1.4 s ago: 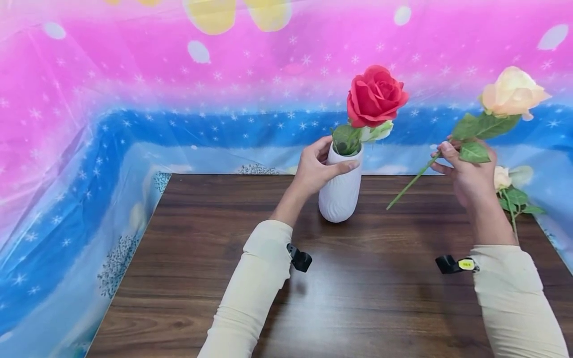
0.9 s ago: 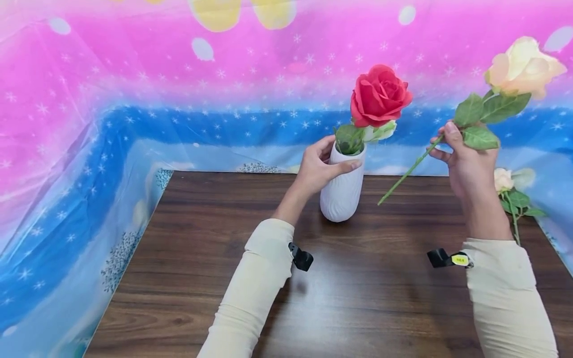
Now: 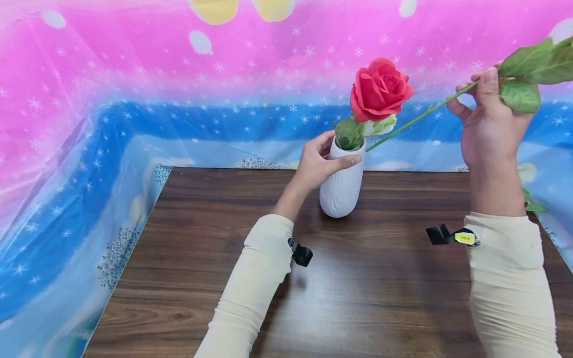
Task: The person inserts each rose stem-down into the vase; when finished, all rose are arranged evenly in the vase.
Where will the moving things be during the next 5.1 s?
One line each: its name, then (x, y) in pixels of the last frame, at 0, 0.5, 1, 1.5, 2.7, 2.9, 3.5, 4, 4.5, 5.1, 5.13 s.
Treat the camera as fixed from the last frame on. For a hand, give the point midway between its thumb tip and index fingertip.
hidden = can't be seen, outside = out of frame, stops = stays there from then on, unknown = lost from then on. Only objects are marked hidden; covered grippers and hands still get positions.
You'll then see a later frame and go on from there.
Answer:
large peach rose: (517, 66) (527, 53) (512, 58) (488, 69) (424, 92) (419, 95) (421, 94) stops
right hand: (475, 74) (483, 64) (453, 69) (417, 85) (359, 115) (358, 117) (357, 126) (369, 139) (397, 153) (466, 157) (470, 158)

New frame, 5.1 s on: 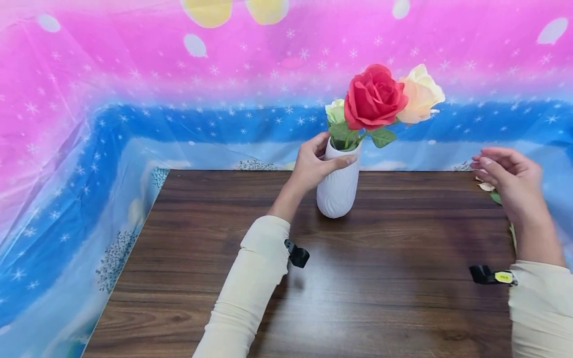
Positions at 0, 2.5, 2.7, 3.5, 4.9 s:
cream rose with long stem: (494, 196) hidden hidden (485, 193) (473, 152)

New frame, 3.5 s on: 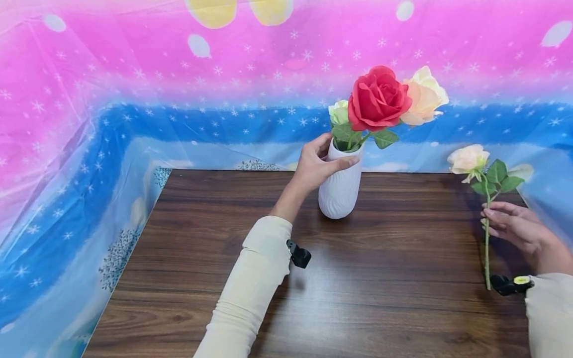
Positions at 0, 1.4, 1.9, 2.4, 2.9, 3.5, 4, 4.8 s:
cream rose with long stem: (488, 195) (477, 154) (471, 142) (461, 122) (470, 97) (487, 66) (496, 50) (481, 50)
right hand: (469, 209) (454, 175) (447, 166) (433, 154) (434, 127) (446, 91) (464, 62) (441, 70)

